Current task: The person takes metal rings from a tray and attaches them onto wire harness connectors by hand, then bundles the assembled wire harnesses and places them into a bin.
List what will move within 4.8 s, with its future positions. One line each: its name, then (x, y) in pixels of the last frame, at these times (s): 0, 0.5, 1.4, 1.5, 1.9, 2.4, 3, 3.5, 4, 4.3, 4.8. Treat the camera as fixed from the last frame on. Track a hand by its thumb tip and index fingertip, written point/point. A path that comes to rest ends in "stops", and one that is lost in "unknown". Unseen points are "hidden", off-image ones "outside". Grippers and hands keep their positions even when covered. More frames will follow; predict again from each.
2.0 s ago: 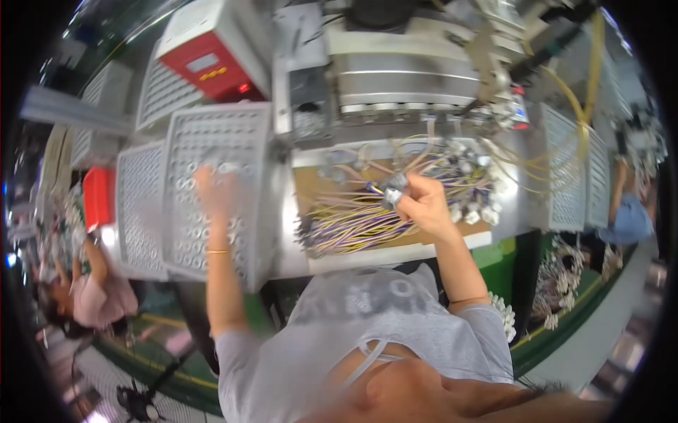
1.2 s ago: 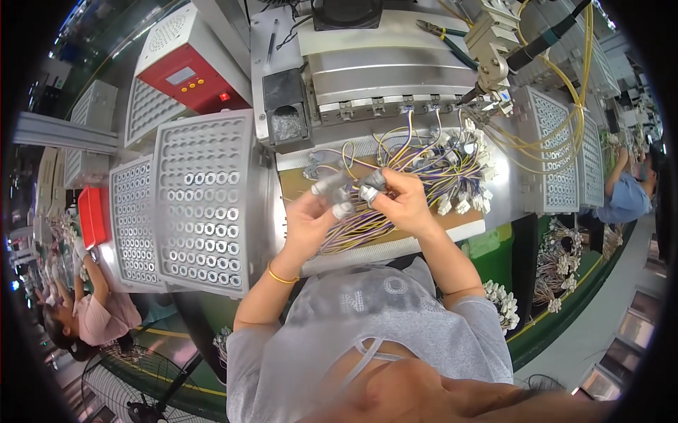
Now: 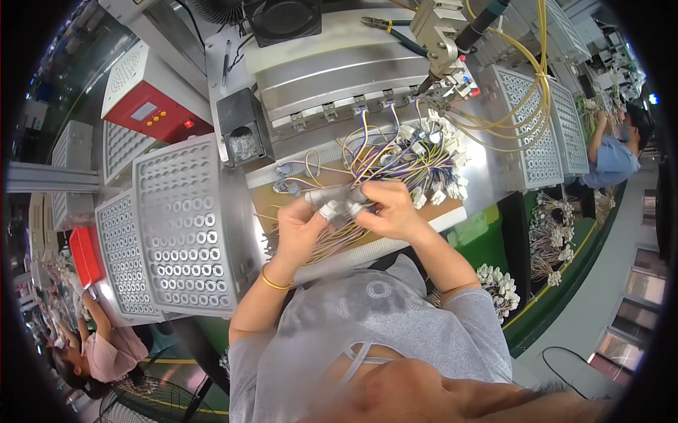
purple and yellow wire harness: (356, 203) (423, 130) (420, 109) stops
purple and yellow wire harness: hidden (342, 194) (357, 191) (355, 192) (368, 192) (435, 143) (442, 119) (438, 104) stops
purple and yellow wire harness: hidden hidden hidden hidden hidden hidden hidden (310, 178) (300, 179) (300, 184) (303, 190)
metal ring: hidden hidden hidden hidden hidden hidden hidden (166, 210) (163, 212) (156, 207) (277, 205)
left hand: (335, 209)/(338, 193) (320, 193)/(327, 181) (322, 188)/(331, 175) (321, 188)/(330, 175) (340, 197)/(348, 179) (356, 210)/(361, 193) (289, 202)/(288, 187) (271, 210)/(270, 209) (183, 207)/(172, 205) (170, 210)/(166, 205) (289, 216)/(280, 189)
right hand: (358, 210)/(369, 204) (438, 134)/(436, 124) (365, 196)/(357, 174) (360, 196)/(349, 177) (357, 199)/(347, 189) (441, 126)/(437, 122) (451, 100)/(447, 104) (400, 162)/(400, 155) (310, 185)/(305, 183) (310, 190)/(305, 188) (305, 196)/(309, 196)

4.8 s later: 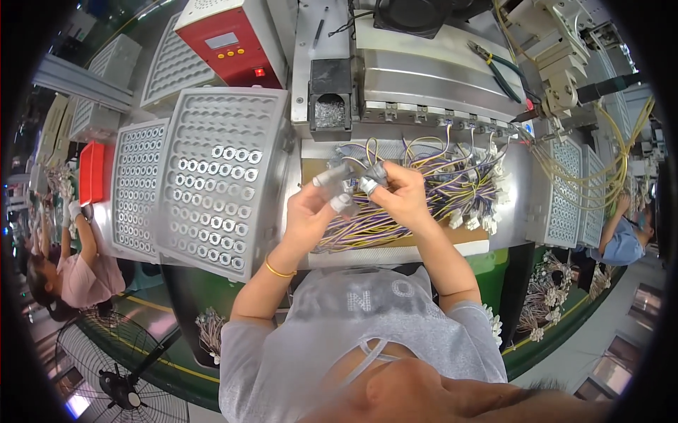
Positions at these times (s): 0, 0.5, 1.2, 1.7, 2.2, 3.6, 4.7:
purple and yellow wire harness: (367, 178) (369, 190) (399, 147) (401, 147) (390, 140) stops
purple and yellow wire harness: hidden hidden hidden hidden (350, 176) (370, 186) (424, 150)
metal ring: (347, 184) (360, 189) (393, 127) (394, 127) hidden hidden hidden
left hand: (347, 198)/(344, 169) (352, 197)/(356, 177) (355, 195)/(361, 187) (352, 194)/(358, 187) (323, 189)/(328, 175) (352, 201)/(349, 168) (354, 195)/(360, 186)
right hand: (367, 184)/(370, 185) (369, 199)/(376, 195) (403, 136)/(401, 138) (404, 139)/(402, 141) (369, 177)/(369, 168) (369, 190)/(373, 189) (433, 138)/(426, 138)

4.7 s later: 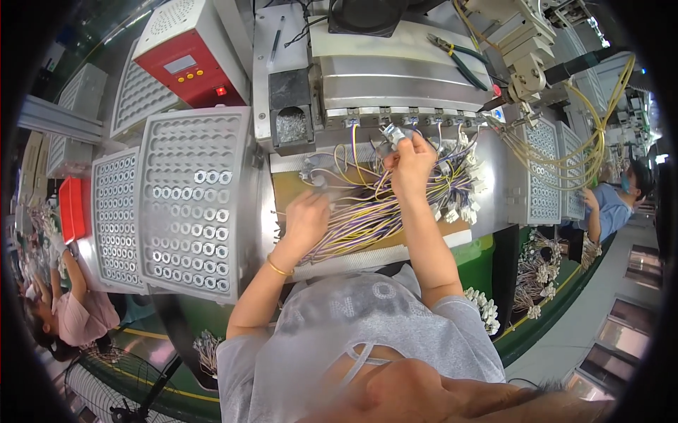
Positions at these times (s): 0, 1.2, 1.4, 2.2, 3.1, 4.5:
metal ring: (212, 178) hidden hidden (197, 181) (303, 183) (317, 186)
left hand: (328, 204)/(333, 194) (285, 209)/(287, 193) (287, 203)/(284, 188) (212, 184)/(204, 177) (290, 188)/(294, 171) (292, 200)/(289, 181)
right hand: (400, 138)/(393, 138) (487, 124)/(496, 114) (486, 125)/(495, 117) (349, 197)/(342, 193) (343, 193)/(346, 195) (342, 204)/(341, 193)

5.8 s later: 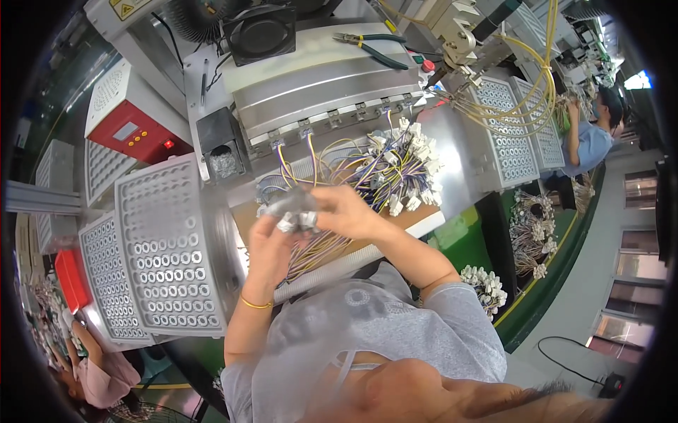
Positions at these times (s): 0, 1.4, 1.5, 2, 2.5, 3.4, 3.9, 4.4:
purple and yellow wire harness: (307, 211) (341, 141) stops
purple and yellow wire harness: hidden (357, 223) (390, 195) hidden hidden hidden hidden hidden
purple and yellow wire harness: hidden hidden hidden (276, 230) (267, 242) (292, 223) (301, 214) (381, 142)
left hand: (289, 218)/(295, 196) (346, 219)/(347, 198) (303, 212)/(292, 195) (246, 220)/(237, 205) (213, 247)/(211, 228) (276, 239)/(266, 216) (282, 221)/(286, 204) (300, 237)/(303, 227)
right hand: (306, 218)/(302, 210) (367, 217)/(367, 219) (386, 183)/(390, 186) (298, 232)/(293, 223) (288, 235)/(277, 230) (291, 227)/(296, 223) (299, 220)/(296, 211) (383, 126)/(382, 133)

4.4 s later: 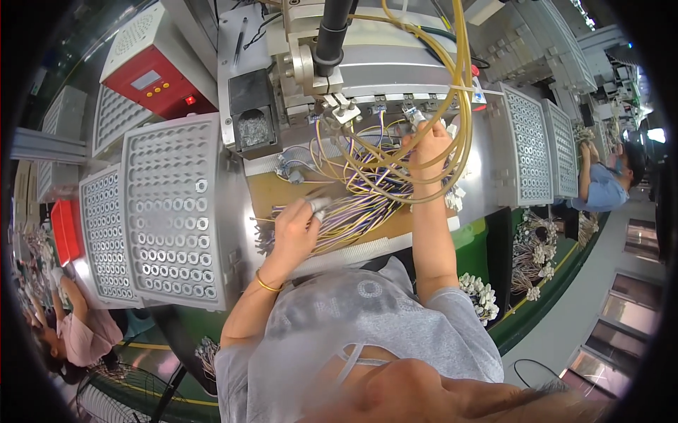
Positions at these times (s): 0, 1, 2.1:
left hand: (316, 218)/(321, 209) (289, 230)/(293, 217) (281, 211)/(278, 183)
right hand: (420, 120)/(419, 127) (355, 202)/(352, 185) (321, 201)/(323, 198)

